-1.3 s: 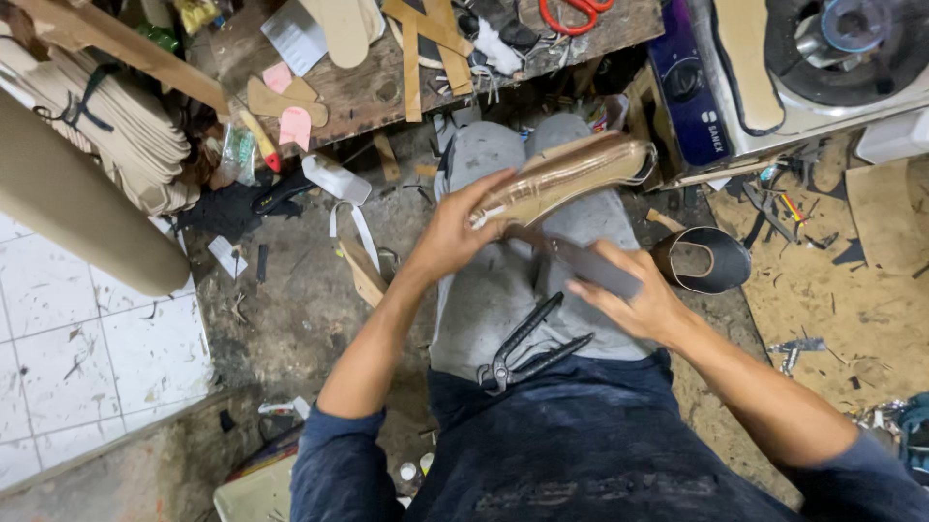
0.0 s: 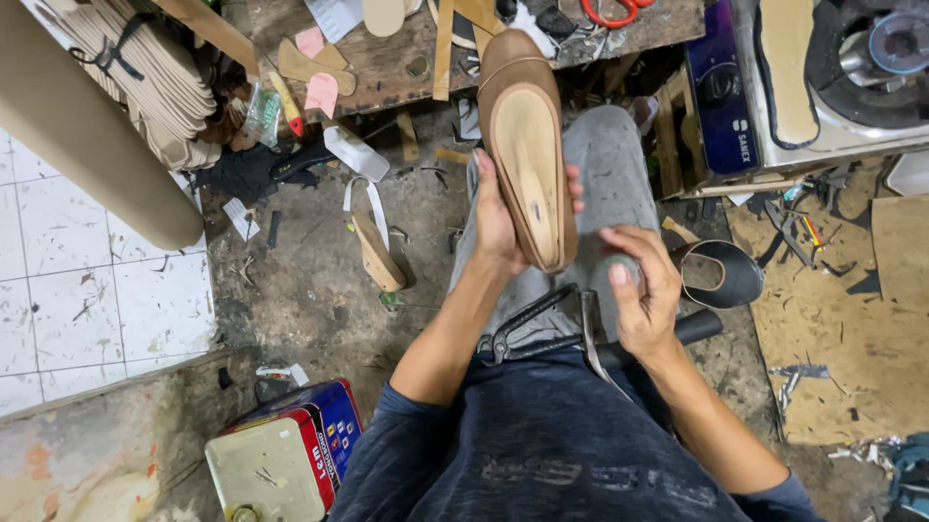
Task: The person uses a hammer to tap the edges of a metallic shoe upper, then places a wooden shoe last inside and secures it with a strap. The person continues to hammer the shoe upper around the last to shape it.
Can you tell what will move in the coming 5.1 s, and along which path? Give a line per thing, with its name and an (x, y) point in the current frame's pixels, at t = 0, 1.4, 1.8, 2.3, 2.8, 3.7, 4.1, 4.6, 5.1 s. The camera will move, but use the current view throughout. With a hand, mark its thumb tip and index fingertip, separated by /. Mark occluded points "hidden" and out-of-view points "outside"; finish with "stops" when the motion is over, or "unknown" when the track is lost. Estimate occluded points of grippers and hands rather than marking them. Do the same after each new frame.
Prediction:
metallic bronze shoe on a wooden last: (525, 149) (505, 166) (507, 179) (534, 207) (559, 234) (570, 241) (572, 234) (551, 217) (567, 215)
black metal pincers: (525, 332) (525, 332) (512, 333) (644, 268) (628, 262) (630, 235) (636, 221) (643, 317) (573, 351)
left hand: (472, 153)/(563, 152) (513, 144)/(458, 69) (514, 145)/(469, 78) (550, 187)/(505, 109) (566, 150)/(584, 173) (593, 148)/(602, 181) (592, 141)/(599, 166) (549, 113)/(565, 152) (549, 94)/(572, 139)
right hand: (609, 262)/(605, 229) (560, 260)/(566, 256) (530, 335)/(521, 318) (635, 276)/(618, 258) (615, 287)/(611, 283) (646, 268)/(644, 257) (623, 251)/(632, 230) (631, 315)/(631, 321) (651, 280)/(652, 252)

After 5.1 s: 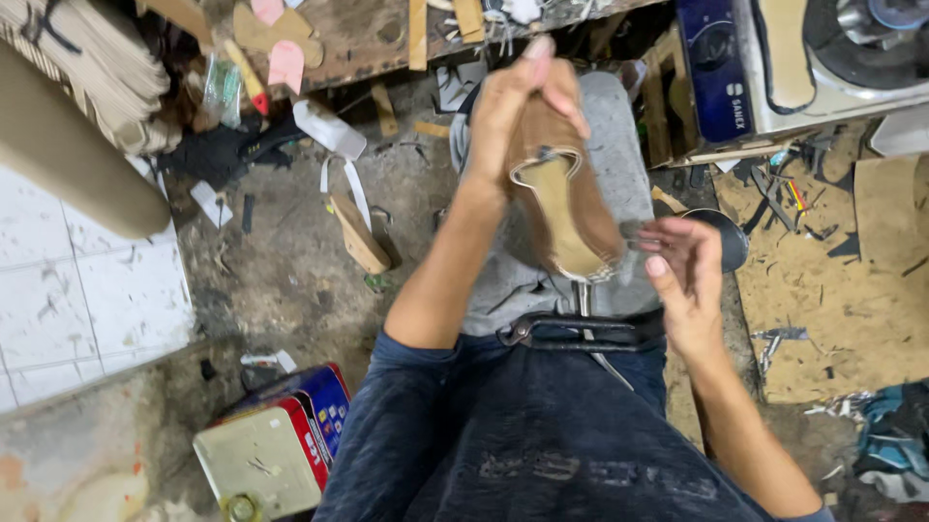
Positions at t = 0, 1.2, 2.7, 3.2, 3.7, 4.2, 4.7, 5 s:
metallic bronze shoe on a wooden last: (562, 196) outside (581, 152) (578, 170) (534, 186) (555, 200) (563, 213) (560, 211)
black metal pincers: (569, 332) (569, 332) (569, 332) (569, 332) (534, 332) (620, 239) (633, 217) (623, 203)
left hand: (540, 62)/(565, 112) (574, 203)/(589, 197) (630, 154)/(582, 78) (522, 89)/(555, 61) (503, 86)/(530, 114) (557, 102)/(584, 136) (582, 113)/(600, 156) (583, 104)/(596, 146)
right hand: (649, 261)/(648, 230) outside (592, 223)/(567, 204) (562, 258)/(584, 180) (536, 327)/(541, 304) (607, 253)/(598, 247) (622, 258)/(616, 251) (604, 230)/(618, 228)

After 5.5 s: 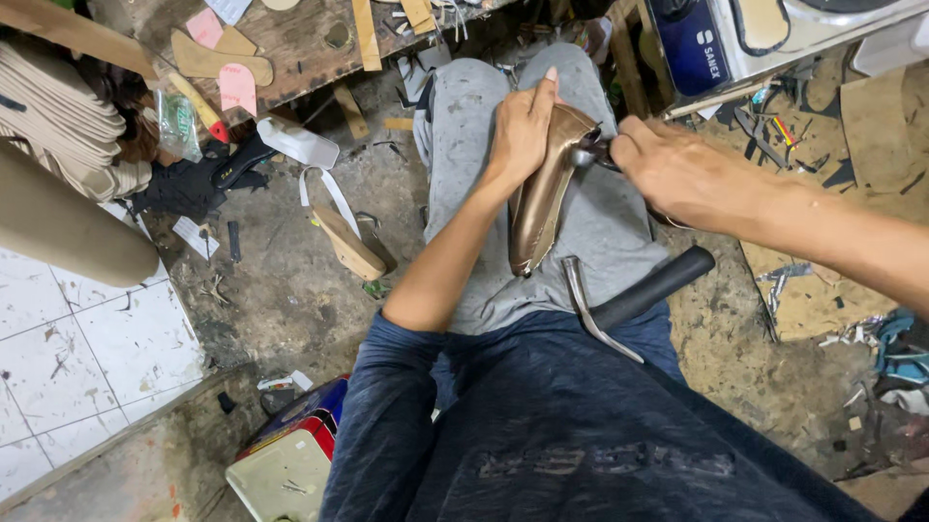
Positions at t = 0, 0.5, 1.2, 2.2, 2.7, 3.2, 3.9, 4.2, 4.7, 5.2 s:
metallic bronze shoe on a wooden last: (546, 188) (550, 189) (550, 186) (548, 186) (545, 187) (545, 185) (509, 141) (514, 148) (486, 178) (484, 181)
black metal pincers: (595, 152) (593, 153) (600, 148) (612, 136) (609, 138) (608, 132) (570, 174) (561, 182) (530, 208) (508, 218)
left hand: (552, 74)/(555, 107) (553, 78)/(558, 113) (550, 77)/(557, 114) (548, 73)/(558, 111) (545, 74)/(558, 112) (544, 72)/(560, 112) (451, 43)/(508, 99) (462, 58)/(513, 110) (412, 107)/(454, 150) (408, 120)/(445, 164)
right hand: (624, 179)/(624, 156) (653, 166)/(646, 155) (652, 157)/(644, 147) (646, 155)/(649, 141) (628, 162)/(639, 144) (608, 171)/(641, 170) (616, 204)/(604, 183) (585, 213)/(606, 194) (544, 232)/(562, 210) (531, 240)/(548, 224)

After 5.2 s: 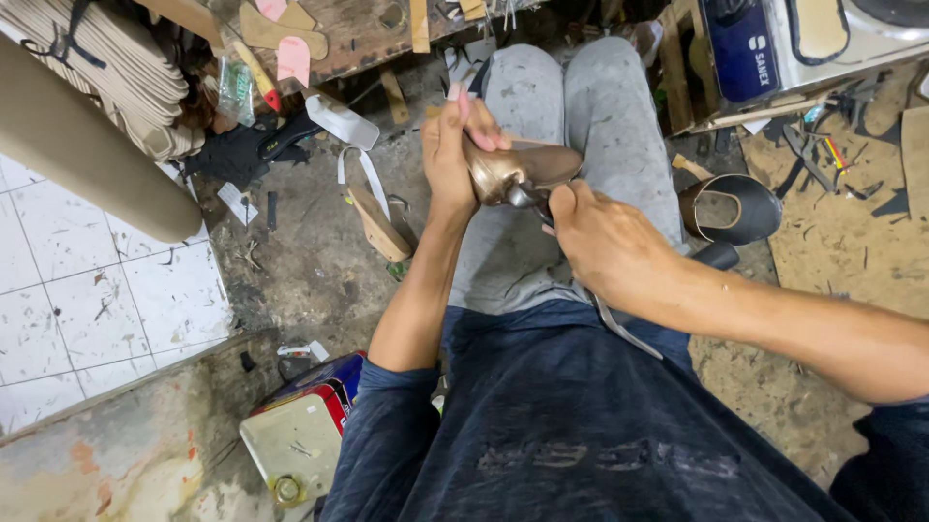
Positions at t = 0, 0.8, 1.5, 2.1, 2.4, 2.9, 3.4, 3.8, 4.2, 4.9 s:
metallic bronze shoe on a wooden last: (515, 165) (508, 180) (501, 179) (491, 164) (548, 125) (574, 118) (575, 114) (558, 118) stops
black-handled cobbler's hammer: (627, 319) (627, 319) (627, 319) (627, 319) (630, 299) (667, 203) (544, 133) (611, 107) (631, 140) (629, 147)
black metal pincers: (534, 202) (533, 214) (528, 214) (530, 294) (548, 300) stops
left hand: (449, 98)/(479, 145) (422, 121)/(455, 165) (414, 122)/(446, 167) (368, 105)/(398, 142) (418, 74)/(439, 103) (452, 67)/(482, 91) (445, 73)/(475, 99) stops
right hand: (555, 226)/(574, 212) (533, 244)/(553, 226) (524, 244)/(536, 221) (526, 311)/(534, 288) (667, 302)/(640, 272) (655, 252)/(666, 236) (546, 171)/(556, 146) (570, 153)/(575, 128) (580, 165)/(582, 165) (575, 158)/(574, 158)

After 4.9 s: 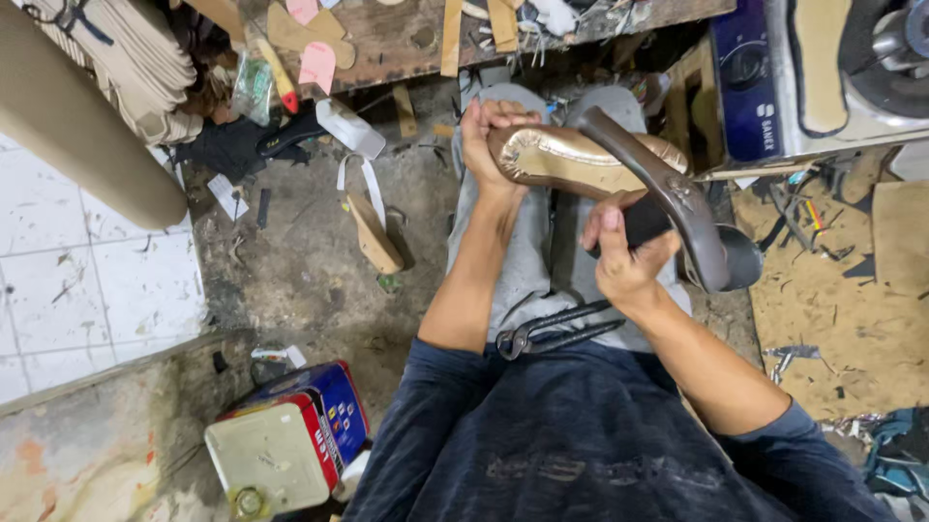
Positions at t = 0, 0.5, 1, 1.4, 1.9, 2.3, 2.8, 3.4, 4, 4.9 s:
metallic bronze shoe on a wooden last: (581, 161) (586, 158) (580, 161) (581, 157) (582, 157) (552, 186) (572, 200) stops
black-handled cobbler's hammer: (660, 197) (613, 197) (688, 226) (600, 179) (595, 202) (676, 180) (646, 192) (656, 256) (639, 254) (688, 213)
left hand: (471, 102)/(497, 126) (474, 100)/(501, 126) (472, 100)/(498, 124) (471, 100)/(497, 124) (469, 97)/(495, 122) (528, 52)/(542, 100) (604, 64)/(609, 113) stops
right hand: (599, 199)/(598, 198) (576, 210)/(588, 196) (652, 236)/(651, 208) (579, 201)/(593, 175) (566, 204)/(594, 187) (621, 203)/(643, 191) (618, 222)/(628, 211) (619, 236)/(647, 224) (618, 241)/(643, 221) (634, 215)/(651, 205)

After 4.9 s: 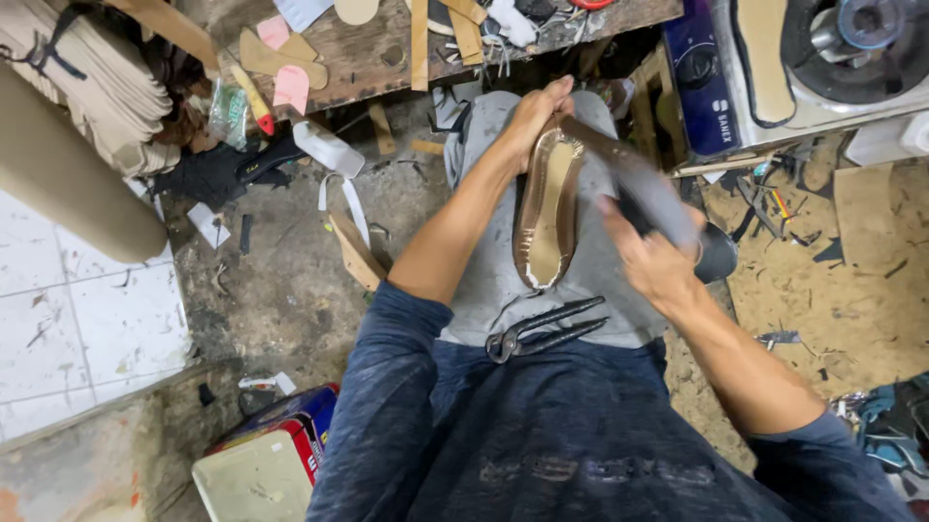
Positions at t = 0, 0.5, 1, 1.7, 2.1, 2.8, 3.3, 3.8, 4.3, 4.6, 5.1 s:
metallic bronze shoe on a wooden last: (547, 203) (548, 206) (567, 155) (541, 187) (536, 159) (466, 121) (473, 127) (474, 127) (433, 112) (440, 109) (462, 161)
black-handled cobbler's hammer: (639, 186) (621, 257) (636, 339) stops
black metal pincers: (540, 332) (540, 332) (540, 332) (540, 332) (540, 332) (526, 335) (523, 290) (540, 227) (555, 92) outside outside
left hand: (572, 70)/(573, 112) (551, 77)/(579, 121) (595, 202)/(553, 86) (549, 219)/(489, 129) (460, 181)/(448, 158) (455, 99)/(445, 60) (497, 112)/(469, 73) (501, 130)/(479, 89) (424, 75)/(407, 65) (448, 88)/(422, 70) (393, 126)/(424, 74)
right hand: (605, 208)/(619, 197) (598, 265)/(615, 242) (633, 236)/(643, 225) (537, 247)/(574, 147) (671, 153)/(645, 135) (531, 350)/(539, 338) (515, 311)/(522, 303) (531, 199)/(525, 228) (546, 113)/(556, 110) (554, 10)/outside (541, 181)/(523, 149)

